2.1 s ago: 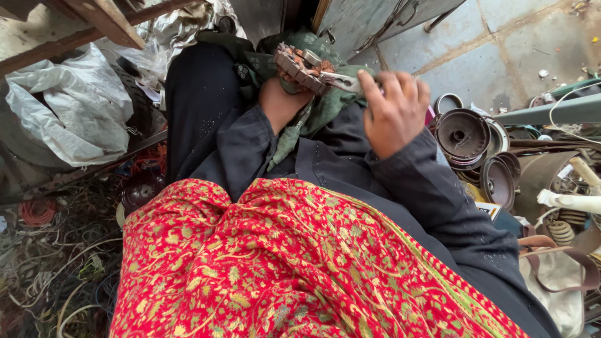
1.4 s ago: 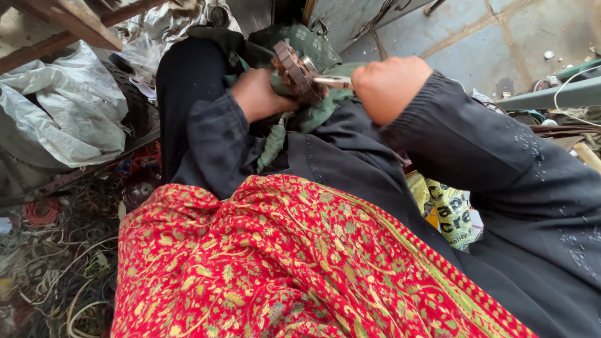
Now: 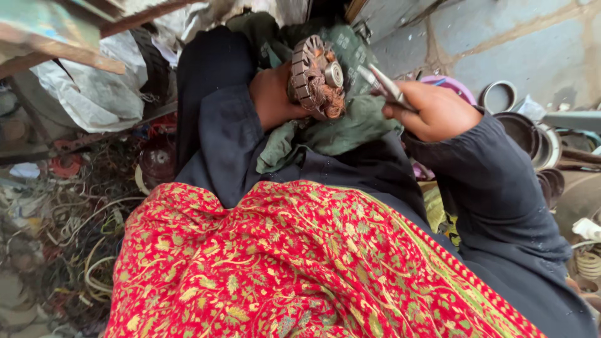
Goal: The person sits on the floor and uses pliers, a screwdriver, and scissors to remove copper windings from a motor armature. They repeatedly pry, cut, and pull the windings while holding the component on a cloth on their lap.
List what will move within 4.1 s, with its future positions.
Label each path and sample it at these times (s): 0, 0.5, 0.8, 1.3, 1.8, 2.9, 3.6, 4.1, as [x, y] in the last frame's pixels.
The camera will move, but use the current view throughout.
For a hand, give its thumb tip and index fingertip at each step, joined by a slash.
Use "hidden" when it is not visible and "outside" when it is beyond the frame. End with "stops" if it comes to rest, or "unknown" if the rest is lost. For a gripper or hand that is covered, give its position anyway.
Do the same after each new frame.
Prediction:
round motor armature with copper windings: [316, 78] [314, 69] [320, 69] [325, 64] [330, 63] [323, 33] [336, 60] [328, 56]
green cloth: [319, 130] [327, 117] [333, 118] [325, 114] [311, 107] [317, 99] [309, 105] [306, 109]
metal pliers: [389, 88] outside outside stops
long screwdriver with green handle and yellow-wrapped shaft: hidden hidden hidden outside [410, 50] outside hidden hidden
left hand: [316, 111]/[306, 65] [311, 104]/[303, 60] [311, 103]/[301, 59] [314, 96]/[300, 64] [313, 97]/[294, 66] [314, 72]/[290, 35] [317, 94]/[301, 71] [312, 98]/[314, 69]
right hand: [386, 114]/[384, 95] outside outside outside [416, 128]/[422, 96] outside [355, 78]/[359, 43] [354, 80]/[357, 56]

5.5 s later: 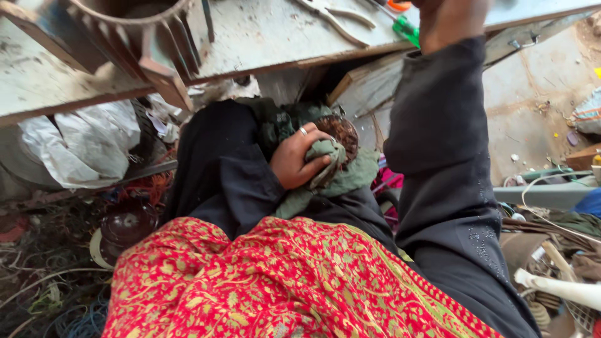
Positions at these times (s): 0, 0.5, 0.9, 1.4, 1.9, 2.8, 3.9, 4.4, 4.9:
round motor armature with copper windings: [338, 137] [340, 139] [339, 137] [334, 132] [332, 132] [327, 136] [318, 148] [319, 156] [315, 163]
green cloth: [329, 169] [326, 167] [325, 168] [318, 162] [316, 164] [314, 167] [296, 173] [295, 177] [298, 179]
long screwdriver with green handle and yellow-wrapped shaft: [383, 9] outside [369, 60] [389, 147] [396, 156] [396, 144] [402, 157] [392, 158] [379, 179]
left hand: [330, 160]/[329, 142] [333, 159]/[329, 141] [331, 155]/[328, 138] [317, 146]/[320, 142] [316, 146]/[317, 144] [316, 147]/[318, 146] [306, 151]/[308, 148] [302, 146]/[300, 140] [299, 144]/[298, 143]

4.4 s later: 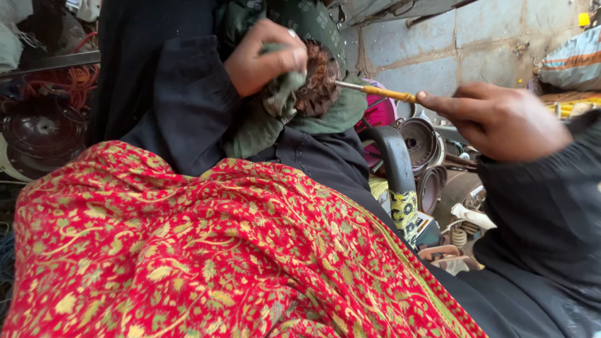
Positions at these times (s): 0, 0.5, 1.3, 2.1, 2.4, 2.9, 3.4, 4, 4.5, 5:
round motor armature with copper windings: [317, 78] [311, 87] [305, 84] [307, 79] [313, 77] [311, 76] [306, 78] [306, 78] [300, 82] [310, 86]
green cloth: [282, 103] [285, 107] [272, 96] [283, 99] [291, 100] [284, 97] [279, 99] [284, 107] [278, 103] [285, 103]
long screwdriver with green handle and yellow-wrapped shaft: [409, 97] [369, 113] [383, 107] [376, 88] [377, 91] [388, 106] [391, 111] [351, 97] [363, 95] outside
left hand: [296, 60]/[294, 50] [292, 57]/[290, 53] [276, 37]/[280, 52] [285, 44]/[284, 45] [294, 57]/[292, 53] [279, 54]/[277, 54] [275, 53]/[273, 52] [288, 66]/[283, 62] [271, 61]/[267, 64] [280, 51]/[279, 50]
right hand: [458, 122]/[423, 99] [377, 123]/[373, 111] [403, 115]/[399, 109] [402, 83]/[423, 98] [404, 86]/[419, 101] [422, 110]/[440, 127] [428, 113]/[447, 133] [349, 88]/[346, 81] [375, 91]/[374, 87] [462, 43]/[487, 25]

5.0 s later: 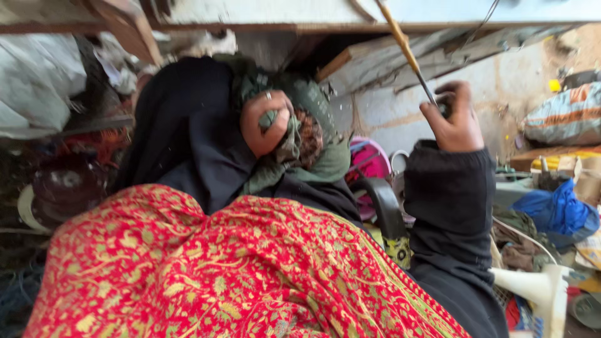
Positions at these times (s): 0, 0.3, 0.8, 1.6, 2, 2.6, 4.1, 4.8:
round motor armature with copper windings: [309, 137] [308, 145] [310, 149] [308, 145] [296, 134] [288, 129] stops
green cloth: [289, 150] [287, 156] [290, 158] [287, 157] [275, 144] [265, 142] [264, 138] [266, 135]
long screwdriver with green handle and yellow-wrapped shaft: [413, 64] outside outside outside hidden hidden hidden hidden
orange-handled scissors: hidden outside outside outside [453, 95] [362, 175] [372, 168] [367, 162]
left hand: [286, 112]/[285, 111] [287, 115]/[288, 113] [293, 118]/[295, 118] [289, 111]/[292, 111] [272, 106]/[270, 98] [260, 100]/[261, 92] [254, 99]/[262, 99] [253, 96]/[260, 100]
right hand: [426, 107]/[442, 94] [421, 36]/[436, 31] outside [467, 30]/[483, 12] [449, 130]/[445, 117] [394, 200]/[375, 186] [392, 203]/[393, 176] [383, 195]/[388, 165]

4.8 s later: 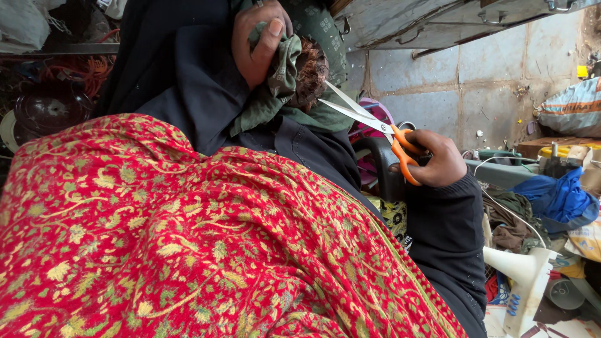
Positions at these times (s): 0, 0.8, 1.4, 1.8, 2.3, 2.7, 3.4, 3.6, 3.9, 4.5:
round motor armature with copper windings: [311, 72] [309, 77] [310, 80] [313, 86] [316, 86] [317, 86] [322, 81] [323, 81] [328, 80] hidden
green cloth: [284, 80] [281, 83] [283, 86] [288, 91] [292, 94] [295, 94] [304, 99] [302, 101] [306, 105] [320, 77]
orange-handled scissors: [388, 130] [377, 135] [373, 122] [375, 139] [369, 144] [369, 147] [362, 141] [361, 142] [356, 148] [359, 132]
left hand: [277, 26]/[281, 36] [272, 25]/[278, 39] [274, 27]/[278, 23] [287, 34]/[287, 28] [295, 48]/[297, 42] [303, 55]/[294, 56] [318, 76]/[303, 65] [322, 82]/[305, 66] [328, 86]/[311, 68] [334, 65]/[305, 14]
right hand: [394, 168]/[404, 137] [390, 174]/[387, 153] [383, 172]/[392, 135] [394, 183]/[391, 163] [396, 177]/[379, 166] [373, 179]/[370, 163] [373, 173]/[366, 166] [365, 176]/[364, 171] [349, 175]/[364, 179] [370, 144]/[354, 146]

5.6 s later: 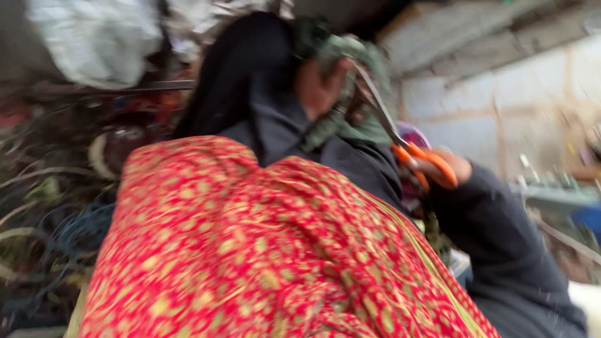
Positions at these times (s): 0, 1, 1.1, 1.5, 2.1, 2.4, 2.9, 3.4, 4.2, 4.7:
round motor armature with copper windings: [357, 99] [362, 105] [362, 105] [359, 107] [360, 108] [360, 108] [361, 109] [359, 106] [357, 86] [355, 91]
green cloth: [338, 94] [345, 103] [344, 104] [342, 102] [350, 102] [351, 101] [349, 101] [344, 94] [333, 90] [331, 91]
orange-handled scissors: [398, 143] [374, 166] [374, 164] [386, 146] [374, 152] [380, 144] [374, 148] [374, 151] [387, 151] [387, 159]
left hand: [349, 67]/[345, 64] [366, 93]/[366, 50] [364, 92]/[370, 51] [366, 94]/[369, 49] [372, 95]/[371, 43] [369, 88]/[373, 46] [369, 87]/[377, 46] [358, 77]/[358, 33] [337, 54]/[352, 47] [338, 56]/[351, 53]
right hand: [412, 163]/[402, 165] [368, 193]/[372, 192] [369, 192]/[377, 194] [429, 169]/[388, 181] [378, 180]/[375, 181] [399, 162]/[379, 170] [379, 173]/[373, 176] [385, 177]/[374, 182] [386, 177]/[402, 168] [377, 189]/[397, 185]

